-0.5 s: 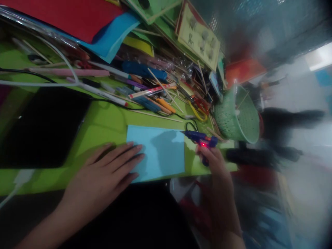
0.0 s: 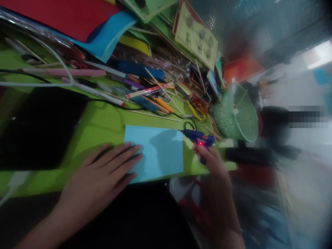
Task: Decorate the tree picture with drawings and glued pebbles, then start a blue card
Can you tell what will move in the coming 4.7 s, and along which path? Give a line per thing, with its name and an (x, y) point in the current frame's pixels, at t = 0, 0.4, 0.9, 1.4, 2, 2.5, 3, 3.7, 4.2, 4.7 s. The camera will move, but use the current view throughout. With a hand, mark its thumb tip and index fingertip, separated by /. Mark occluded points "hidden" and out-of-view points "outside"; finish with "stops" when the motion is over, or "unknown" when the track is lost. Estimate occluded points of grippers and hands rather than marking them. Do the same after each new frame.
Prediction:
blue hot glue gun: (200, 138) (198, 138) (197, 138) (198, 138) (202, 139) (200, 139) (202, 139) (192, 139) (224, 142) (220, 145)
right hand: (197, 146)/(194, 150) (195, 146)/(195, 154) (194, 146)/(195, 154) (195, 146)/(196, 154) (199, 146)/(200, 156) (198, 146)/(199, 155) (200, 147)/(199, 155) (189, 147)/(189, 154) (226, 148)/(214, 150) (222, 147)/(213, 154)

